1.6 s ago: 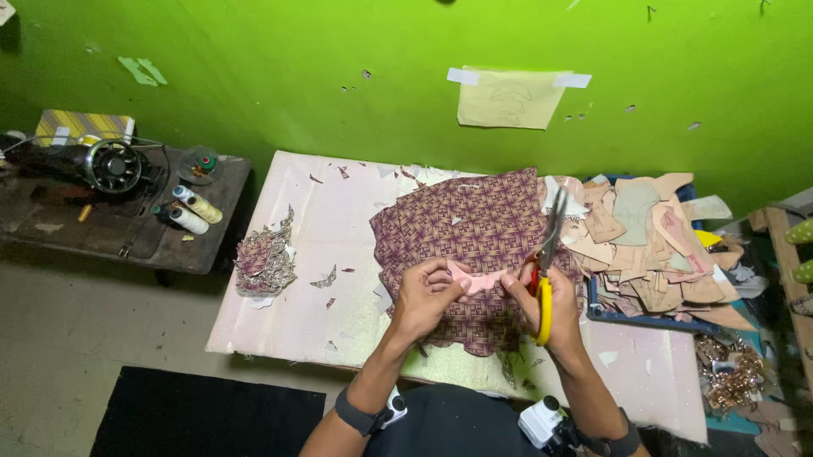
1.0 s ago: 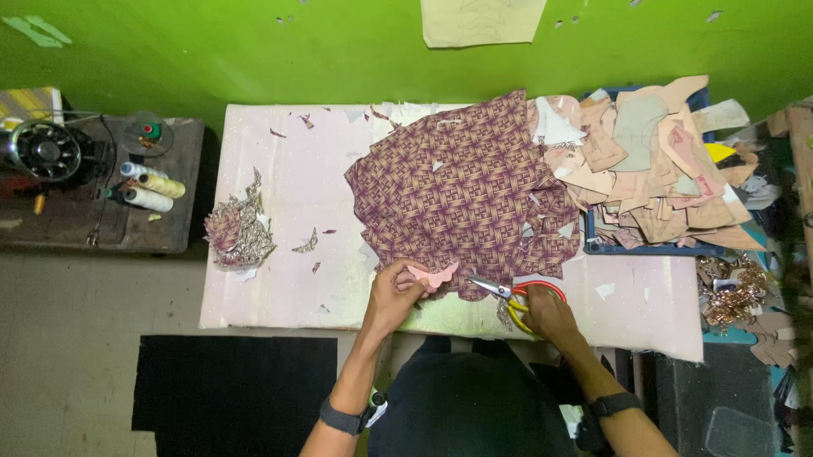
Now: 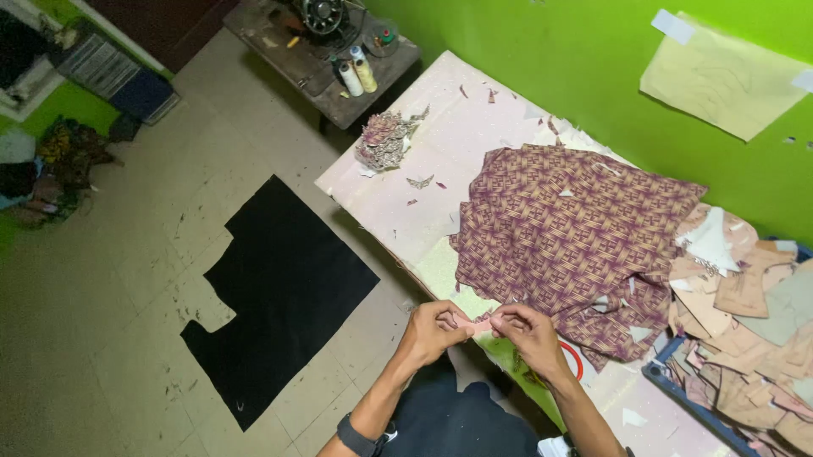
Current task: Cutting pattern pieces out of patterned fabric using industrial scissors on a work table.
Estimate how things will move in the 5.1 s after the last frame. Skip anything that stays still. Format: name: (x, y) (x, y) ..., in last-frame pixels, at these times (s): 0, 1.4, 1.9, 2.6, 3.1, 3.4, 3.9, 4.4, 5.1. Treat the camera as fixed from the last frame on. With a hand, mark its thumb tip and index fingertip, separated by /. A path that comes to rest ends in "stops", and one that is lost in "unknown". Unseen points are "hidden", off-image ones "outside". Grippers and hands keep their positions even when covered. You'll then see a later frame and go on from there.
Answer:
scissors with red and yellow handles: (559, 357) (559, 357) (559, 357) (559, 357) (559, 357) (559, 357) (559, 357) (559, 357) (538, 348)
small pink scalloped template: (475, 326) (311, 208) (338, 147) (352, 138) (362, 132) (369, 150) (383, 238) (408, 282) (480, 265)
small purple patterned fabric cutout: (480, 319) (305, 201) (335, 140) (365, 117) (371, 123) stops
left hand: (471, 332)/(464, 322) (279, 196)/(278, 188) (316, 129)/(315, 129) (356, 113)/(355, 106) (351, 122)/(363, 126) (365, 137)/(367, 142) (376, 220)/(379, 221) (401, 266)/(402, 267) (479, 248)/(478, 252)
right hand: (496, 323)/(492, 316) (316, 194)/(316, 200) (345, 137)/(347, 142) (375, 106)/(392, 115) (379, 118)/(378, 121) (368, 129)/(369, 133) (386, 238)/(389, 242) (431, 346)/(436, 344) (527, 362)/(537, 361)

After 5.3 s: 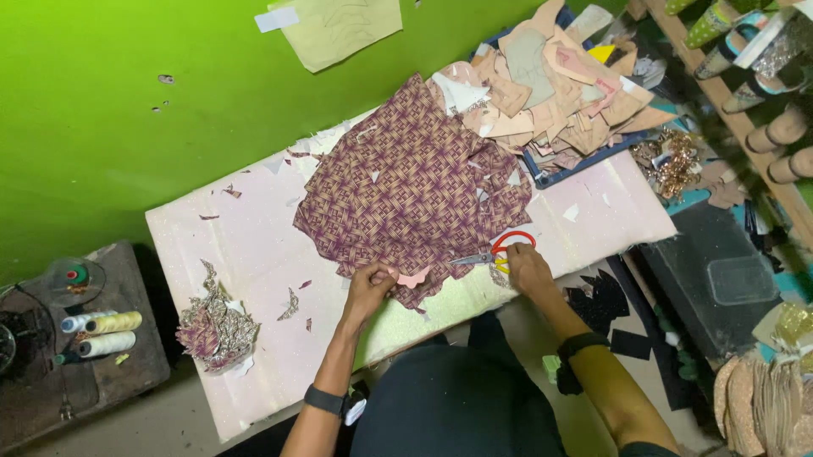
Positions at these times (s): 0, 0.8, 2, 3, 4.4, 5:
scissors with red and yellow handles: (494, 256) (494, 237) (450, 231) (463, 242) (453, 201) (435, 172)
small pink scalloped template: (412, 279) (399, 272) (436, 266) (436, 266) (436, 266) (417, 240)
left hand: (397, 275)/(398, 275) (384, 275)/(382, 276) (379, 277)/(346, 279) (397, 303)/(403, 324) (280, 281)/(273, 280) (308, 254)/(358, 264)
right hand: (515, 263)/(510, 251) (480, 256)/(485, 246) (435, 251)/(444, 244) (453, 265)/(460, 255) (452, 240)/(444, 220) (421, 222)/(424, 207)

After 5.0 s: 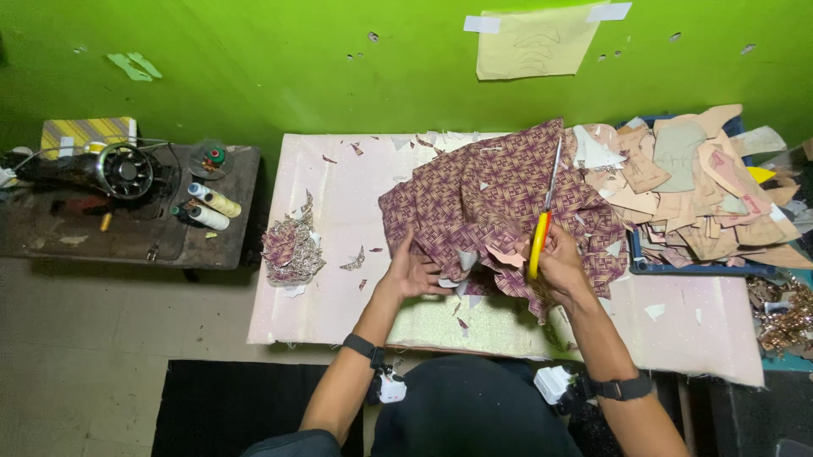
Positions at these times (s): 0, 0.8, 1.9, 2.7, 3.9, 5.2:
scissors with red and yellow handles: (546, 212) (563, 218) (503, 232) (495, 231) (510, 233) (523, 229)
small pink scalloped template: (506, 258) (520, 262) (472, 269) (471, 271) (476, 226) (481, 240)
large purple and tan patterned fabric: (502, 209) (502, 205) (509, 211) (510, 208) (517, 212) (524, 213)
left hand: (406, 222)/(434, 254) (438, 223)/(466, 241) (465, 278)/(473, 251) (467, 282)/(474, 253) (471, 238)/(461, 221) (478, 253)/(477, 239)
right hand: (517, 245)/(526, 234) (533, 249)/(543, 235) (492, 256)/(506, 247) (486, 255)/(502, 245) (494, 248)/(484, 250) (507, 241)/(491, 243)

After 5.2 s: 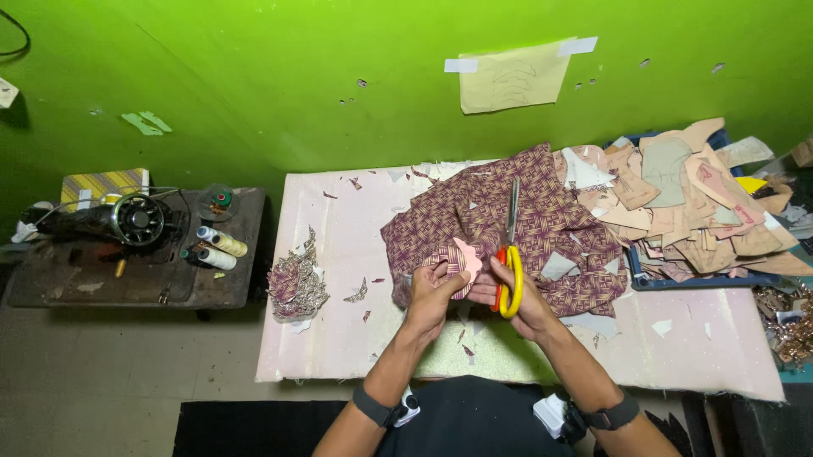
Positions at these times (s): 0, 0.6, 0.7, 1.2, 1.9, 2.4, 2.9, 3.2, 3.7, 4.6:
scissors with red and yellow handles: (511, 246) (509, 308) (502, 313) (491, 293) (474, 307) (480, 313) (480, 318) (475, 302) (473, 299) (486, 330)
small pink scalloped template: (470, 260) (445, 232) (445, 235) (444, 241) (440, 240) (443, 236) (447, 236) (448, 242) (448, 253) (442, 247)
large purple and tan patterned fabric: (508, 231) (511, 228) (512, 226) (526, 229) (519, 232) (521, 231) (523, 233) (520, 233) (519, 236) (513, 237)
left hand: (467, 274)/(466, 260) (442, 243)/(448, 231) (441, 248)/(447, 237) (443, 253)/(444, 236) (439, 252)/(436, 234) (442, 250)/(441, 231) (447, 248)/(444, 230) (447, 256)/(445, 237) (448, 265)/(440, 241) (442, 261)/(440, 243)
right hand: (495, 259)/(482, 263) (523, 310)/(499, 342) (518, 312)/(489, 351) (519, 297)/(462, 320) (480, 315)/(460, 331) (484, 321)/(465, 338) (487, 325)/(467, 349) (478, 306)/(463, 329) (475, 305)/(461, 327) (491, 334)/(482, 364)

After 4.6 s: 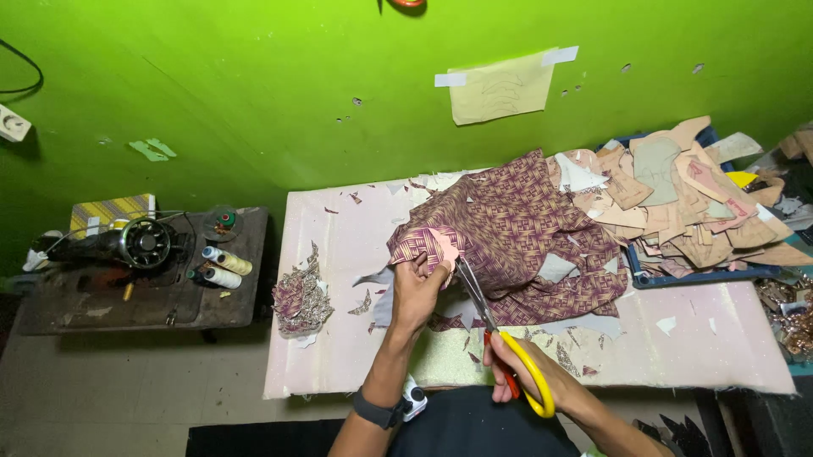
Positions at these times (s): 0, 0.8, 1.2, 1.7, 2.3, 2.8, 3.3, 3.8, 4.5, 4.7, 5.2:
scissors with red and yellow handles: (493, 330) (488, 311) (489, 310) (487, 312) (490, 317) (493, 315) (497, 312) (497, 310) (496, 307) stops
small pink scalloped template: (447, 250) (460, 264) (458, 262) (458, 264) (455, 267) (454, 272) (457, 276) (456, 281) (457, 283) stops
left hand: (447, 263)/(445, 246) (458, 278)/(448, 254) (454, 277)/(444, 247) (455, 278)/(445, 250) (450, 280)/(435, 246) (448, 282)/(434, 249) (448, 287)/(445, 255) (447, 290)/(448, 259) (448, 296)/(450, 276) (448, 295)/(449, 271) (442, 298)/(447, 272)
right hand: (498, 334)/(490, 365) (489, 313)/(477, 341) (492, 314)/(482, 340) (490, 317)/(482, 344) (494, 318)/(496, 354) (498, 319)/(497, 353) (503, 317)/(506, 351) (504, 315)/(506, 347) (506, 309)/(506, 345) (508, 306)/(509, 343) (511, 304)/(503, 340)

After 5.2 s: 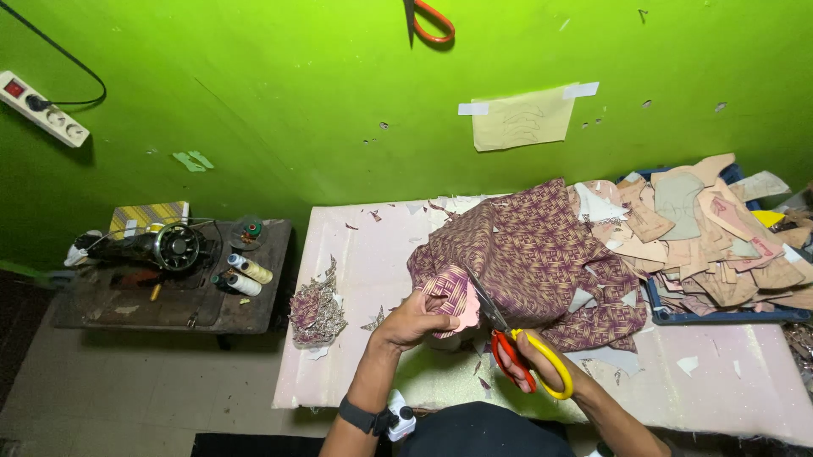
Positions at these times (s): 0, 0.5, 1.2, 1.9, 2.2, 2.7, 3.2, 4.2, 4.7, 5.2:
scissors with red and yellow handles: (507, 330) (549, 339) (494, 280) (462, 269) (465, 271) (474, 283) (501, 337) (473, 321) (466, 308) (476, 315)
small pink scalloped template: (469, 312) (450, 317) (471, 340) (431, 322) (434, 321) (438, 327) (421, 333) (414, 336) (406, 322) (406, 318)
large purple and tan patterned fabric: (532, 265) (520, 271) (523, 271) (520, 260) (520, 263) (527, 267) (525, 263) (510, 255) (506, 246) (499, 242)
left hand: (455, 323)/(460, 296) (438, 325)/(448, 293) (462, 349)/(469, 314) (439, 332)/(425, 310) (438, 324)/(436, 314) (446, 329)/(441, 315) (428, 337)/(423, 321) (420, 341)/(415, 325) (411, 324)/(407, 311) (411, 323)/(411, 305)
right hand: (523, 332)/(514, 369) (566, 354)/(565, 371) (477, 317)/(489, 309) (445, 305)/(453, 297) (447, 304)/(456, 296) (461, 314)/(473, 312) (514, 335)/(523, 358) (491, 309)/(495, 334) (481, 298)/(488, 324) (490, 314)/(480, 318)

